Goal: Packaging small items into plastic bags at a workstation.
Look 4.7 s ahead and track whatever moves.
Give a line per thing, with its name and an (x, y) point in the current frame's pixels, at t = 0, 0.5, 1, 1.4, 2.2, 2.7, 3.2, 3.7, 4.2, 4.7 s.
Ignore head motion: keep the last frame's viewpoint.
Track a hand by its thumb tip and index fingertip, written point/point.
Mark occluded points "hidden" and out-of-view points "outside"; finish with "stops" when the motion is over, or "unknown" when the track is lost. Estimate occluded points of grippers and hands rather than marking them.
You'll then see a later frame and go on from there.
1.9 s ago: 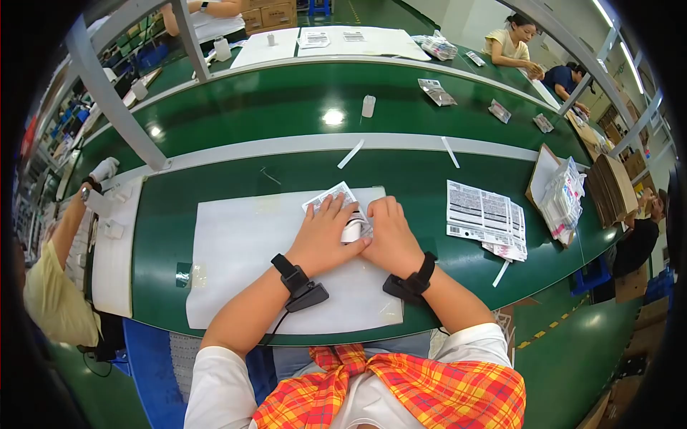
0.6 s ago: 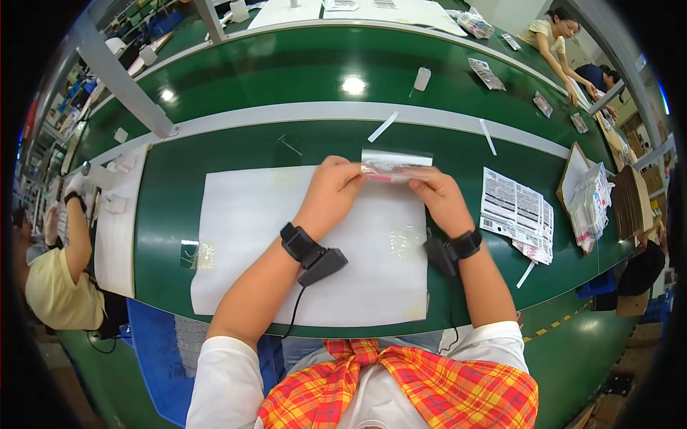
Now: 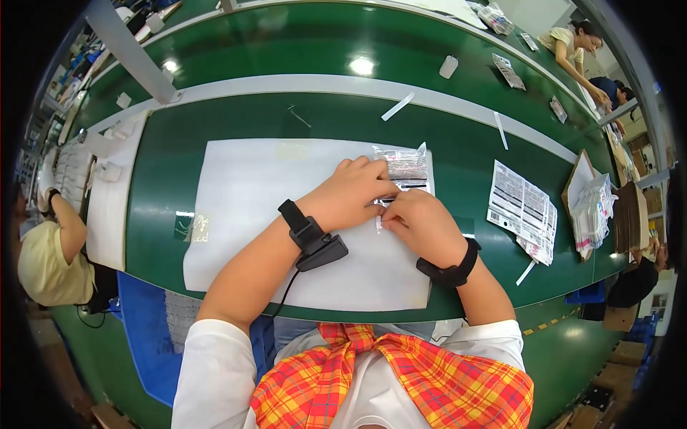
printed plastic bag: (404, 178) (406, 188) (402, 188) (399, 180) (409, 33) stops
printed plastic bag: hidden hidden hidden hidden (512, 197) (421, 160) (388, 181) (406, 186) (384, 170) (375, 170)
white USB charger: (449, 66) (449, 66) (449, 66) (449, 66) (449, 66) (449, 66) (449, 66) (508, 89) (416, 139) (396, 201)
white adhesive backing strip: (380, 222) (563, 286) hidden hidden hidden hidden hidden hidden hidden hidden
left hand: (377, 208)/(393, 197) (389, 218)/(396, 204) (386, 209)/(386, 193) (387, 187)/(381, 186) (387, 179)/(381, 184) (382, 161)/(382, 149) (380, 194)/(386, 166) (384, 202)/(405, 171) (374, 184)/(396, 155) (380, 180)/(382, 147)
right hand: (390, 225)/(388, 221) (559, 305)/(561, 303) (438, 207)/(452, 179) (427, 174)/(435, 137) (514, 198)/(515, 189) (426, 177)/(426, 171) (398, 274)/(376, 253) (500, 86)/(521, 84) (418, 177)/(421, 142) (393, 217)/(405, 183)

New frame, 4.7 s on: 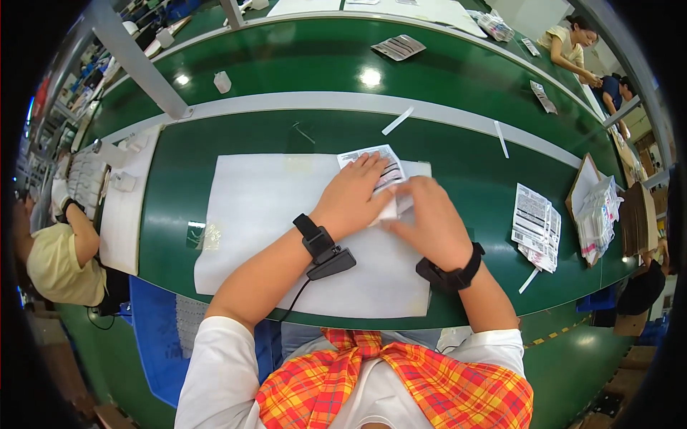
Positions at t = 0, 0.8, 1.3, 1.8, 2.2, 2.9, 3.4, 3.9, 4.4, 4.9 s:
printed plastic bag: (376, 180) (405, 167) (400, 159) (383, 197) (385, 202) (398, 206) (378, 186) (371, 68) (400, 63) (400, 63)
printed plastic bag: hidden hidden hidden hidden hidden hidden hidden hidden (530, 215) (393, 185)
white USB charger: (388, 208) (378, 184) (400, 179) hidden hidden hidden hidden hidden hidden hidden
left hand: (381, 190)/(383, 158) (381, 168)/(383, 160) (380, 153)/(387, 151) (383, 214)/(393, 208) (386, 214)/(396, 202) (389, 218)/(395, 204) (388, 205)/(385, 193) (381, 202)/(375, 206) (373, 192)/(366, 197) (386, 171)/(387, 153)
right hand: (394, 226)/(405, 192) (420, 183)/(421, 165) (426, 163)/(414, 162) (409, 233)/(395, 229) (406, 233)/(402, 231) (533, 299)/(540, 285) (436, 200)/(443, 173) (429, 88)/(437, 74) (528, 217)/(528, 209) (394, 193)/(387, 179)

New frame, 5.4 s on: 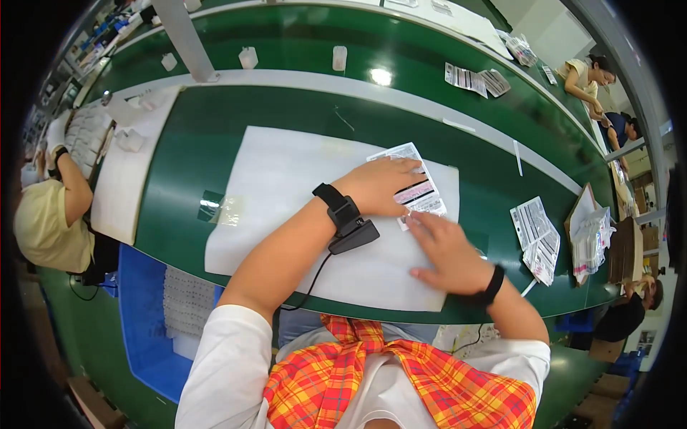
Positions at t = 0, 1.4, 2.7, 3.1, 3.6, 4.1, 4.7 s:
printed plastic bag: (411, 187) (409, 183) (438, 181) (428, 162) (431, 188) stops
white USB charger: (339, 58) (447, 166) hidden (427, 190) hidden hidden hidden
left hand: (404, 204)/(423, 177) (404, 197)/(419, 186) (425, 178)/(427, 158) (420, 157)/(420, 166) (403, 192)/(416, 187) (408, 198)/(420, 192) (413, 206)/(420, 195)
right hand: (416, 267)/(412, 227) (439, 187)/(451, 157) (463, 187)/(466, 174) (435, 183)/(429, 186) (454, 207)/(443, 201) (420, 213)/(418, 212) (521, 353)/(524, 349)

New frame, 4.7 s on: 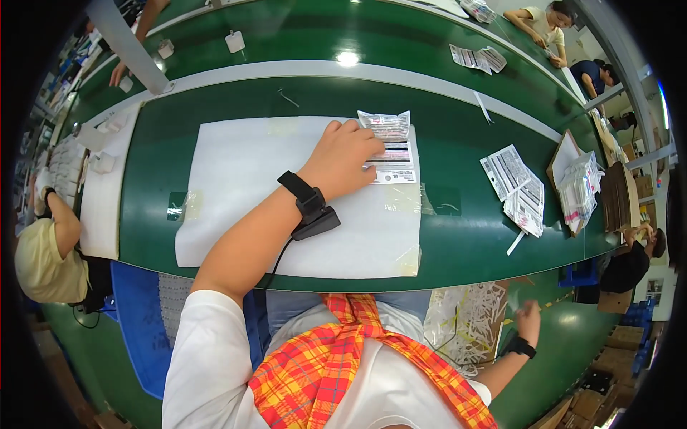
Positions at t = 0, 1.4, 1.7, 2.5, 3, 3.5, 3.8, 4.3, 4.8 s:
printed plastic bag: (389, 148) (420, 44) stops
printed plastic bag: (506, 172) (506, 172) (503, 170) (358, 152) (350, 147) (351, 147) (351, 147) stops
white USB charger: (234, 42) (234, 42) (234, 42) (234, 42) (234, 42) (304, 29) (368, 61) (364, 191) (387, 176)
left hand: (369, 172)/(375, 160) (349, 149)/(343, 149) (353, 147)/(348, 146) (369, 140)/(375, 138) (374, 171)/(383, 151) (398, 164)/(403, 146) (386, 171)/(395, 142) (380, 158)/(379, 128) (369, 169)/(377, 138)
right hand: (522, 310)/(525, 306) (486, 113)/(494, 102) (497, 175)/(501, 172) (359, 183)/(354, 174) (364, 149)/(356, 131) (313, 23)/(321, 19) (397, 77)/(396, 56) (387, 194)/(390, 163) (394, 172)/(398, 159)

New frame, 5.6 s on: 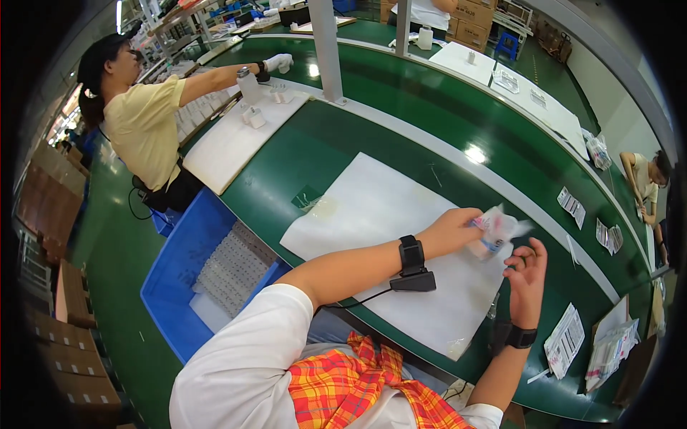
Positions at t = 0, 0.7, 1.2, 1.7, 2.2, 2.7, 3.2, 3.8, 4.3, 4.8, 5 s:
printed plastic bag: (497, 232) (504, 239) (496, 251) (495, 250) (492, 252) (487, 256) (495, 255) (492, 269) (534, 157) stops
left hand: (485, 239)/(483, 229) (482, 237)/(487, 237) (467, 265)/(478, 263) (470, 264)/(479, 260) (466, 267)/(477, 262) (463, 273)/(475, 262) (470, 268)/(478, 259) (472, 264)/(472, 261) (476, 260)/(469, 258) (468, 252)/(464, 248) (466, 254)/(463, 251)
right hand: (516, 266)/(518, 249) (511, 259)/(507, 253) (476, 281)/(477, 272) (474, 282)/(477, 272) (474, 281)/(477, 278) (555, 387)/(556, 383) (538, 352)/(554, 337) (496, 260)/(507, 222) (551, 206)/(561, 200) (561, 356)/(569, 345) (555, 351)/(564, 344)

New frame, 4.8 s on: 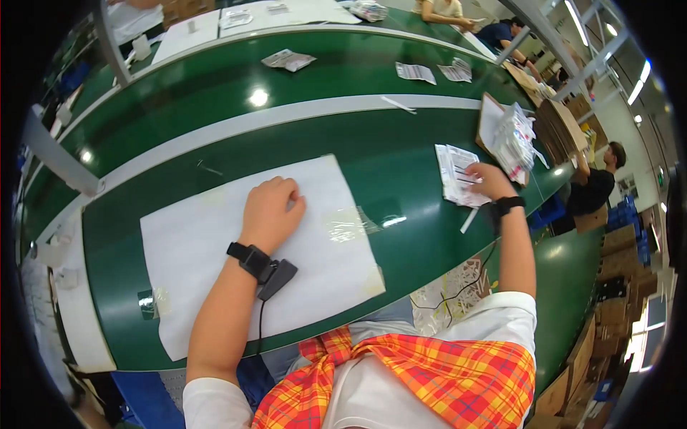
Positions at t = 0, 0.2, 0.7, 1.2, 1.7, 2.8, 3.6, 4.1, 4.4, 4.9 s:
printed plastic bag: (462, 175) (459, 177) (300, 197) (294, 198) (307, 195) (307, 189) stops
left hand: (297, 201)/(291, 202) (297, 206)/(292, 205) (287, 179)/(287, 165) (285, 200)/(290, 175) (297, 203)/(299, 177) (299, 202)/(300, 178) (306, 203)/(304, 177) stops
right hand: (469, 186)/(469, 173) (461, 188)/(463, 176) (303, 211)/(298, 199) (301, 229)/(295, 224) (345, 288)/(315, 249) (340, 256)/(320, 243) stops

